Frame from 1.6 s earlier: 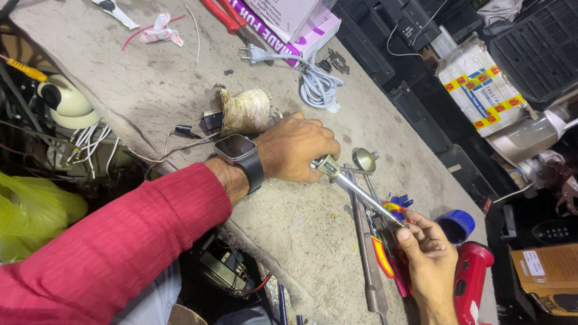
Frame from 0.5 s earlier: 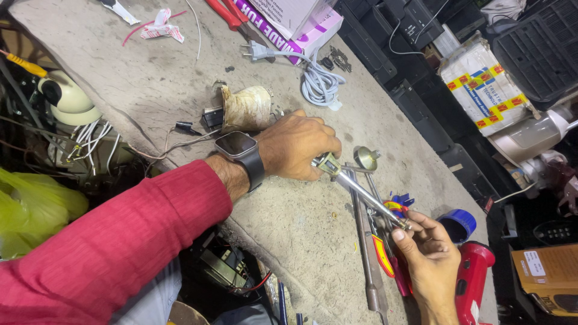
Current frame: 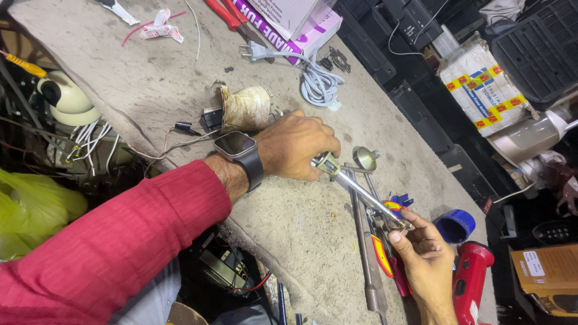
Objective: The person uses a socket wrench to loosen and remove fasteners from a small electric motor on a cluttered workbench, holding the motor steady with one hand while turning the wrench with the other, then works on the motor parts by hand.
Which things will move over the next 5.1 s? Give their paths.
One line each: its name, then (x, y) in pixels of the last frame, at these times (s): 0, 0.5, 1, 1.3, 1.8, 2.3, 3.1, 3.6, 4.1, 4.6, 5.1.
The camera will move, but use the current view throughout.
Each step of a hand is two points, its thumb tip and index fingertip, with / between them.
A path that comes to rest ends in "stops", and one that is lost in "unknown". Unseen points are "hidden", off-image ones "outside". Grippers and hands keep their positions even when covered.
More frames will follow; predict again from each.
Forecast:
left hand: (318, 174)/(333, 153) (318, 174)/(347, 131) (316, 174)/(344, 135) (318, 173)/(344, 137) (317, 171)/(342, 139) (318, 170)/(340, 138) (319, 172)/(333, 156) stops
right hand: (392, 235)/(401, 214) (394, 235)/(405, 213) (393, 235)/(405, 213) (399, 232)/(400, 218) (400, 230)/(399, 220) (397, 234)/(405, 216) (398, 234)/(405, 217) (413, 224)/(397, 231) (416, 217)/(399, 235) (402, 229)/(413, 219) (416, 226)/(405, 220)

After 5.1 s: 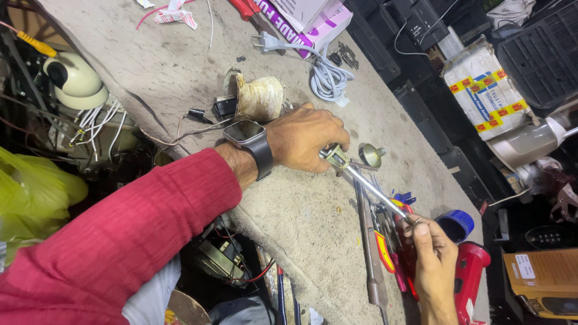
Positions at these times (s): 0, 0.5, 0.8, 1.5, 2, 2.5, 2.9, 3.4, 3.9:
right hand: (418, 225)/(407, 219) (400, 233)/(412, 217) (414, 236)/(426, 211) (406, 233)/(422, 223) (407, 233)/(428, 218) (406, 230)/(410, 220) (406, 230)/(414, 228) (411, 235)/(410, 230) (405, 234)/(419, 218)

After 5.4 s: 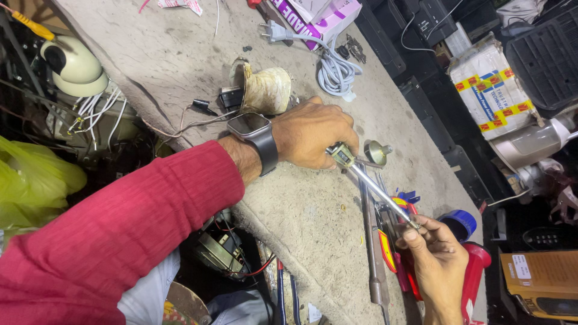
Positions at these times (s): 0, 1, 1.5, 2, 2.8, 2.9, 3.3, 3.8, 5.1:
small electric motor with long steel shaft: (341, 154) (341, 156) (342, 146) (343, 134) (341, 134) (340, 134) (341, 130) (341, 128) (337, 134)
left hand: (331, 170)/(352, 155) (329, 175)/(350, 141) (331, 161)/(338, 129) (322, 138)/(336, 118) (322, 137)/(332, 122) (320, 138)/(331, 122) (322, 136)/(332, 116) (322, 135)/(330, 115) (321, 141)/(329, 119)
right hand: (408, 231)/(413, 219) (402, 232)/(420, 216) (435, 203)/(442, 188) (441, 158)/(433, 158) (435, 166)/(437, 161) (434, 163)/(425, 169) (475, 174)/(430, 159) (427, 170)/(430, 154) (436, 169)/(420, 188)

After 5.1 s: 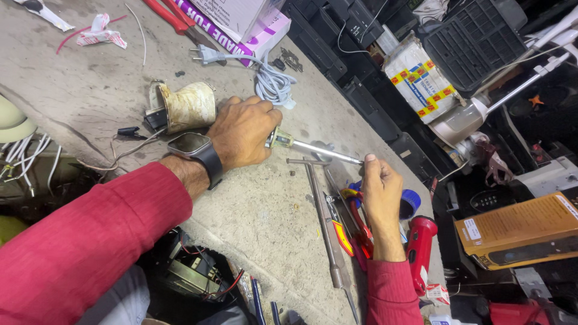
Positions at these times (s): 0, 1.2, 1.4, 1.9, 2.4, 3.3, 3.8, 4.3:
right hand: (371, 157)/(362, 176) (377, 159)/(362, 163) (367, 166)/(362, 161) (362, 177)/(368, 166) (362, 175)/(367, 165) (366, 166)/(364, 167) (362, 172)/(362, 165) (365, 157)/(355, 167)

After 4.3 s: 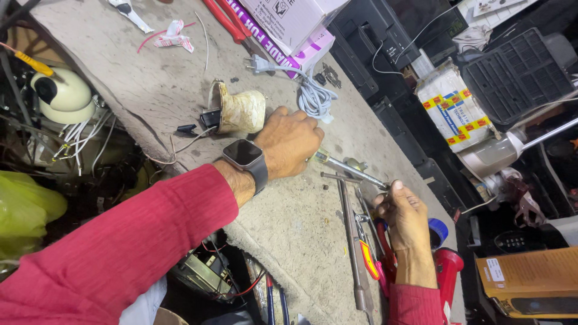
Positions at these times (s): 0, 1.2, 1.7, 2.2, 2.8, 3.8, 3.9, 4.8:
left hand: (299, 158)/(310, 141) (297, 157)/(307, 142) (297, 158)/(308, 140) (297, 159)/(308, 140) (298, 158)/(308, 139) (307, 158)/(325, 146) (312, 156)/(322, 151) (315, 149)/(312, 149)
right hand: (399, 182)/(387, 190) (392, 187)/(388, 184) (399, 181)/(389, 192) (391, 191)/(391, 184) (396, 187)/(391, 183) (390, 185)/(384, 183) (392, 185)/(385, 183) (399, 184)/(390, 180)

